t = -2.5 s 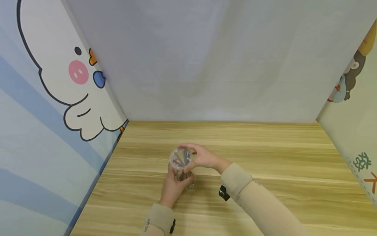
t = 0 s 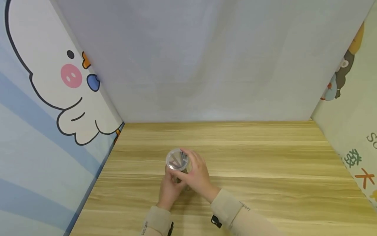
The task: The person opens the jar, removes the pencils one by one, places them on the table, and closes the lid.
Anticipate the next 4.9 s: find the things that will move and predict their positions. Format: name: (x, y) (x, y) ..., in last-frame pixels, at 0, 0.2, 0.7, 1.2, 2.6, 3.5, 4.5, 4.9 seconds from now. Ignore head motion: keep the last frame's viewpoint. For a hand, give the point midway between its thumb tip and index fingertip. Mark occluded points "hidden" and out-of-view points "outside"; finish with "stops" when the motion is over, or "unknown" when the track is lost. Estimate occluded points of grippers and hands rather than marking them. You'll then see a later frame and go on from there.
round translucent plastic lid: (177, 159) (177, 159) (177, 159) (177, 159) (177, 159) (193, 157) (233, 160) (249, 161)
right hand: (174, 158) (174, 158) (174, 157) (175, 159) (177, 157) (192, 155) (231, 159) (244, 161)

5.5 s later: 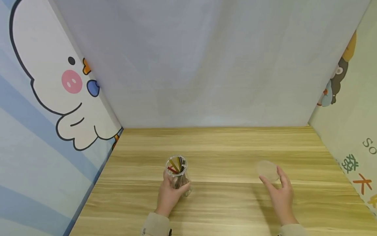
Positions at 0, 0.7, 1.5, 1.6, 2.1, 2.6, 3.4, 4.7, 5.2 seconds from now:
round translucent plastic lid: (268, 171) (282, 180) (280, 183) stops
right hand: (263, 169) (277, 175) (276, 179) (277, 178) (281, 171) (267, 167) (236, 171) (211, 165) (196, 163)

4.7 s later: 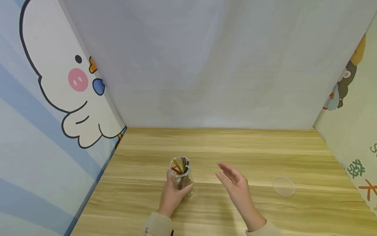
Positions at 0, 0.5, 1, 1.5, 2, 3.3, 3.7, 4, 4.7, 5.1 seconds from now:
black striped pencil: hidden hidden hidden hidden hidden hidden (185, 171) (186, 169) (192, 158) (198, 149)
right hand: (215, 167) (200, 164) (189, 164) (182, 167) (179, 171) (180, 169) (181, 162) (186, 151) (198, 136) (206, 125)

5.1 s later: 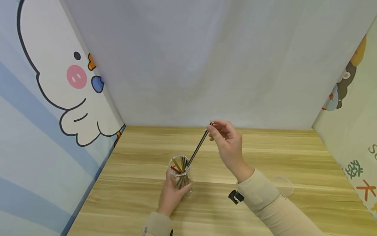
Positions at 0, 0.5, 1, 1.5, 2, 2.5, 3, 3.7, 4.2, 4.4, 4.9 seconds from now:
black striped pencil: (198, 148) (206, 152) (207, 171) (208, 182) (209, 186) (210, 190) stops
right hand: (206, 124) (208, 124) (205, 142) (205, 153) (205, 156) (205, 162) (205, 166) (205, 167) stops

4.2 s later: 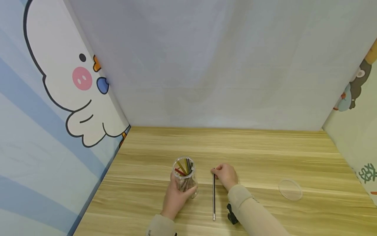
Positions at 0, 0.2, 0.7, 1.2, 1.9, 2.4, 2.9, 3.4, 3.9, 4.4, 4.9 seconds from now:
black striped pencil: hidden hidden hidden hidden hidden hidden hidden hidden (186, 178) (188, 174) (194, 168)
right hand: (210, 169) (210, 169) (211, 170) (210, 169) (201, 164) (194, 165) (187, 168) (186, 171) (185, 169) (189, 161) (203, 152)

